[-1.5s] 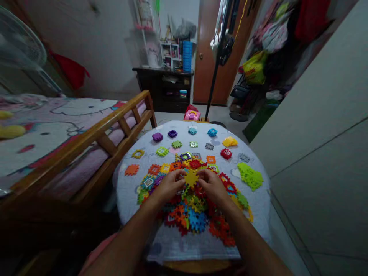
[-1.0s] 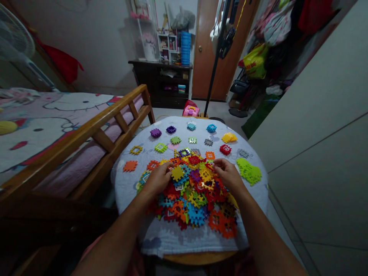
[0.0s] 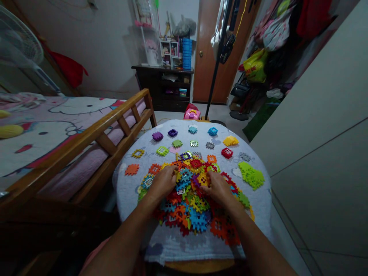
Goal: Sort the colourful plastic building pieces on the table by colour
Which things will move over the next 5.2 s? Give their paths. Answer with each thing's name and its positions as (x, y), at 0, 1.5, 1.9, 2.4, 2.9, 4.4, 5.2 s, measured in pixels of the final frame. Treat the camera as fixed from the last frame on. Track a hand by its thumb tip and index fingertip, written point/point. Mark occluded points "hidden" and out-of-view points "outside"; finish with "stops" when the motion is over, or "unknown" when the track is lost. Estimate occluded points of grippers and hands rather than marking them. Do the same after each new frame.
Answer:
yellow window piece: (202, 179) (191, 177) (193, 175) (193, 176) (209, 158) hidden (228, 140)
left hand: (173, 175)/(178, 171) (191, 177)/(187, 176) (190, 176)/(188, 173) (189, 177)/(188, 172) (189, 174)/(187, 170) (183, 172)/(183, 170) (184, 171)/(184, 170)
right hand: (202, 186)/(205, 178) (190, 185)/(193, 172) (191, 183)/(195, 169) (195, 183)/(195, 167) (212, 162)/(215, 159) unknown

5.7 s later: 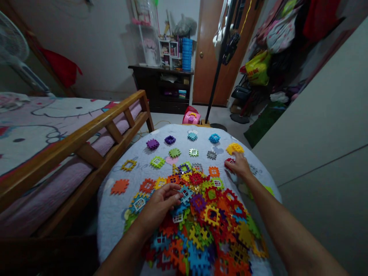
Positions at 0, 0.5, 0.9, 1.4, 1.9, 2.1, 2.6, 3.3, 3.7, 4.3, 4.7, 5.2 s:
purple square piece: (198, 202) (198, 202) (198, 202) (198, 202) (198, 202) (198, 202) (198, 202) (198, 202) (198, 202) (202, 205) (199, 204) (183, 202)
left hand: (182, 195)/(181, 190) (180, 194)/(177, 188) (178, 193)/(176, 188) (172, 191)/(170, 186) (166, 198)/(167, 188) (164, 203)/(165, 189) (164, 206)/(165, 191) (165, 211)/(166, 194) (177, 214)/(180, 199) (196, 217)/(208, 210) (196, 206)/(201, 201) (182, 197)/(183, 190)
right hand: (227, 161)/(231, 154) (228, 171)/(230, 161) (211, 172)/(210, 168) (212, 175)/(209, 177) (247, 209)/(243, 201) (262, 223)/(257, 215) (252, 227)/(250, 216) (240, 227)/(237, 209) (244, 230)/(239, 210) (240, 234)/(233, 214) (239, 235)/(231, 215) (230, 214)/(225, 204)

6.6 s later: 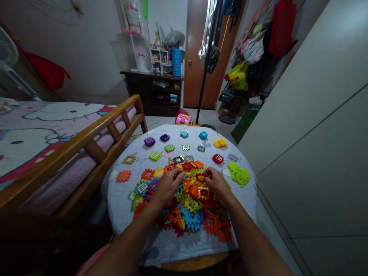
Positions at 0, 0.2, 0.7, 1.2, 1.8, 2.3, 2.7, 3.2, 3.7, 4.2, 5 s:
red square frame piece: (202, 177) (196, 177) (193, 185) (218, 163) (219, 157) stops
left hand: (185, 173)/(186, 176) (190, 177)/(191, 181) (192, 185)/(191, 177) (184, 177)/(183, 173) (180, 173)/(178, 171) (179, 173)/(178, 170) (175, 173)/(174, 171) (176, 174)/(174, 171) (177, 175)/(175, 172) (176, 175)/(175, 172) (175, 189)/(175, 174)
right hand: (207, 178)/(204, 177) (204, 180)/(202, 179) (193, 190)/(191, 173) (213, 167)/(217, 160) (217, 158)/(223, 155) (223, 158)/(227, 154) (221, 178)/(220, 175) (217, 187)/(217, 183) (214, 193)/(214, 179) (215, 191)/(214, 179) (211, 195)/(207, 178)

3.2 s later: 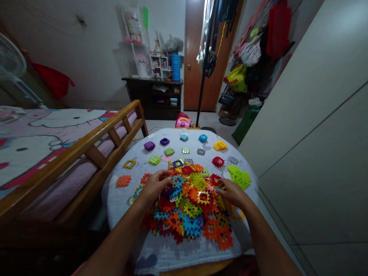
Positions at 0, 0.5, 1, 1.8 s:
left hand: (174, 178)/(173, 176) (175, 179)/(174, 176) (174, 179)/(174, 177) (174, 194)/(174, 179)
right hand: (217, 190)/(216, 187) (214, 197)/(214, 182) (214, 195)/(213, 182) (210, 200)/(207, 182)

